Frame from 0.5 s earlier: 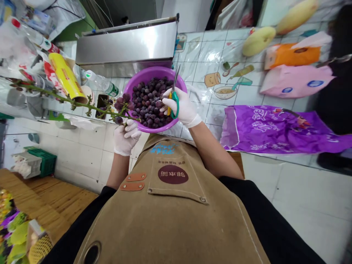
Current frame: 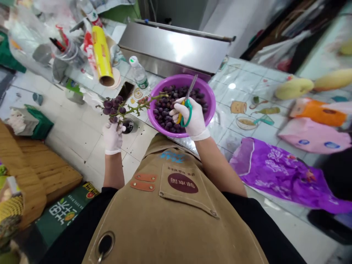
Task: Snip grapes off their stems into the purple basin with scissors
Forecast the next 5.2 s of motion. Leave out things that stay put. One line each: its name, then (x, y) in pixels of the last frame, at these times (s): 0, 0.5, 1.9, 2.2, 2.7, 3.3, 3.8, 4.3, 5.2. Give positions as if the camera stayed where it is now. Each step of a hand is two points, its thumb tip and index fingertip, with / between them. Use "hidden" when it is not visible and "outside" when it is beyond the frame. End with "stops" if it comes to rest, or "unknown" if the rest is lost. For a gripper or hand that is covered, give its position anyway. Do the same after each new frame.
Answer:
grape bunch on a long green stem: (124, 111) (120, 122) (146, 99) (146, 99) (158, 97) (163, 97) (164, 99) (165, 100) (150, 72)
scissors with green and yellow handles: (185, 104) (150, 117) (171, 121) (172, 116) (181, 110) (184, 105) (184, 109) (185, 111) (192, 98)
left hand: (118, 114)/(117, 123) (100, 129)/(107, 137) (152, 109)/(139, 116) (157, 110)/(139, 117) (165, 106)/(154, 113) (173, 105)/(163, 112) (172, 106)/(166, 113) (172, 107)/(167, 113) (146, 81)/(141, 89)
right hand: (171, 105)/(177, 104) (137, 114)/(142, 112) (181, 110)/(153, 139) (186, 93)/(152, 124) (189, 92)/(163, 111) (186, 92)/(173, 105) (192, 103)/(175, 102) (189, 104)/(175, 107) (201, 89)/(180, 105)

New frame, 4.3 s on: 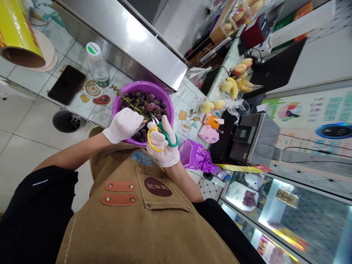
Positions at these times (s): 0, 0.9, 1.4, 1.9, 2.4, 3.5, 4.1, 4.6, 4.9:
grape bunch on a long green stem: (136, 109) (128, 84) (130, 104) (129, 106) (130, 110) (137, 111) (136, 113) stops
scissors with green and yellow handles: (159, 127) (178, 132) (170, 135) (168, 129) (159, 135) (154, 135) (150, 135) stops
left hand: (145, 120)/(137, 123) (121, 93)/(115, 105) (124, 87)/(113, 103) (118, 91)/(112, 106) (120, 96)/(110, 112) (133, 107)/(125, 121) (135, 111)/(126, 123) (134, 112)/(126, 123) (137, 111)/(128, 123)
right hand: (160, 117)/(153, 126) (190, 129)/(165, 134) (188, 133)/(149, 145) (173, 124)/(148, 135) (164, 120)/(143, 150) (158, 123)/(138, 145) (151, 124)/(139, 145) (148, 128)/(140, 146) (144, 131)/(140, 147)

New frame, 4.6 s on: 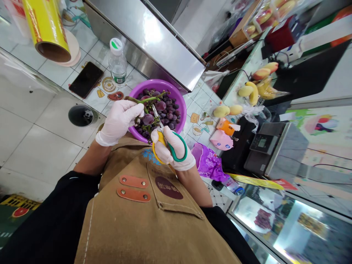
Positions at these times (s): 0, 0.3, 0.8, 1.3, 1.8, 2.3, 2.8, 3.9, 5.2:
grape bunch on a long green stem: (151, 109) (152, 109) (149, 107) (153, 110) (156, 111) (156, 111) (143, 108) (145, 105) hidden
scissors with green and yellow handles: (163, 131) (161, 133) (173, 136) (169, 133) (169, 133) (172, 135) (180, 139) (154, 144) (164, 142)
left hand: (149, 106)/(140, 118) (152, 105)/(141, 117) (149, 101)/(139, 112) (156, 110)/(141, 125) (157, 115)/(145, 130) (159, 115)/(145, 128) (133, 88)/(128, 109) (146, 94)/(139, 108) unknown
right hand: (163, 123)/(152, 141) (157, 126)/(151, 143) (172, 136)/(161, 146) (174, 125)/(153, 143) (172, 122)/(151, 141) (171, 128)/(158, 145) (191, 140)/(162, 153) (140, 151)/(150, 155) (151, 148)/(154, 146)

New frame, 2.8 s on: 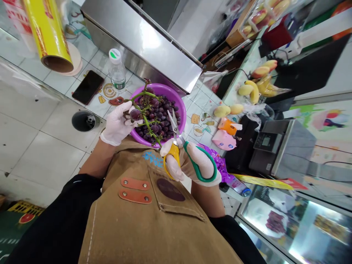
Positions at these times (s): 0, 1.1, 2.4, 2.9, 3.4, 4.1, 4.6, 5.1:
grape bunch on a long green stem: (143, 112) (144, 109) hidden hidden (137, 126) (142, 125) (141, 122) (146, 118)
scissors with green and yellow handles: (178, 142) (154, 147) (164, 145) (160, 141) (162, 139) (165, 141) (172, 147) (197, 130)
left hand: (133, 94)/(128, 114) (145, 99)/(139, 112) unknown
right hand: (189, 142)/(162, 156) (141, 154)/(151, 158) (151, 151)/(154, 149) (147, 146)/(154, 147) (149, 142)/(159, 147) (153, 145)/(162, 149) (178, 151)/(157, 162) (167, 139)/(175, 127)

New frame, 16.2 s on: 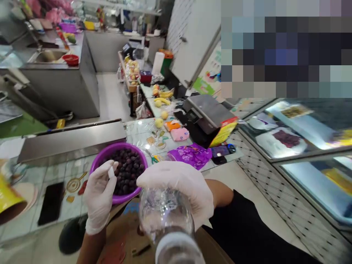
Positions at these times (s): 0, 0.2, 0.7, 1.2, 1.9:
clear water bottle with green label: (168, 220) (155, 199) (143, 187) (141, 191) (132, 199)
white and green bottle cap: (111, 173) (102, 195) (115, 200) (116, 201) hidden
left hand: (116, 173)/(109, 166) (106, 197)/(97, 186) (119, 204)/(112, 191) (116, 201)/(117, 194) (103, 202)/(110, 194)
right hand: (143, 230)/(135, 186) (132, 207)/(128, 181) (122, 200)/(120, 186) (124, 200)/(124, 189) (115, 213)/(110, 201)

